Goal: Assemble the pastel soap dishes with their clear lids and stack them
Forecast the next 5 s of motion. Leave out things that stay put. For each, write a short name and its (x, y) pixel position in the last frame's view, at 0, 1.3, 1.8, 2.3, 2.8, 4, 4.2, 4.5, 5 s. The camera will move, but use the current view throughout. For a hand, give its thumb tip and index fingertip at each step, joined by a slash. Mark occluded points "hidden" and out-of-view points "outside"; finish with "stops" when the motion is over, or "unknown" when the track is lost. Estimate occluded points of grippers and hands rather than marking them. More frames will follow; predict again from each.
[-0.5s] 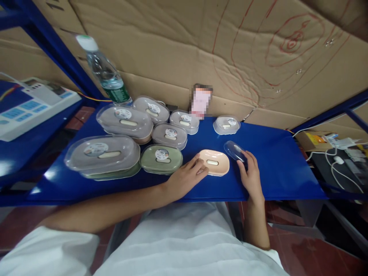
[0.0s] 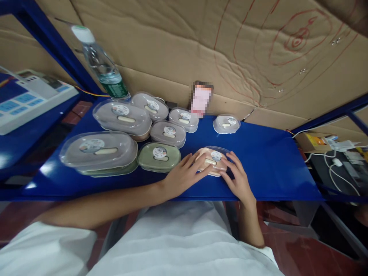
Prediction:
peach soap dish: (213, 163) (214, 163) (218, 163) (224, 165) (219, 161) (217, 162) (217, 162) (225, 160) (257, 147)
clear lid with sticker: (214, 158) (214, 161) (218, 161) (225, 162) (219, 159) (218, 159) (217, 160) (226, 159) (256, 144)
green soap dish tray: (159, 158) (159, 158) (159, 158) (159, 158) (159, 158) (159, 158) (159, 158) (159, 158) (176, 163)
clear lid with sticker: (159, 155) (159, 155) (159, 155) (159, 155) (159, 155) (159, 155) (159, 155) (159, 155) (176, 159)
left hand: (198, 172)/(212, 166) (200, 176)/(210, 163) (202, 181)/(213, 167) (201, 181)/(214, 169) (200, 179)/(214, 164) (200, 177)/(211, 164) (198, 176)/(211, 164) (200, 185)/(212, 172) (174, 186)/(184, 174)
right hand: (222, 173)/(222, 160) (216, 174)/(216, 160) (222, 177)/(221, 162) (224, 175)/(228, 156) (225, 173)/(227, 156) (224, 174)/(224, 160) (224, 173)/(224, 159) (233, 172)/(233, 158) (203, 179)/(192, 163)

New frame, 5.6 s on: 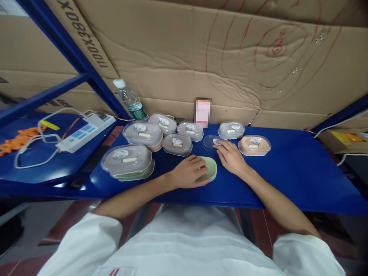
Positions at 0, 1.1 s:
green soap dish tray: (204, 169) (224, 139)
left hand: (212, 180)/(208, 171) (190, 154)/(194, 142)
right hand: (218, 152)/(211, 147) (231, 147)/(228, 141)

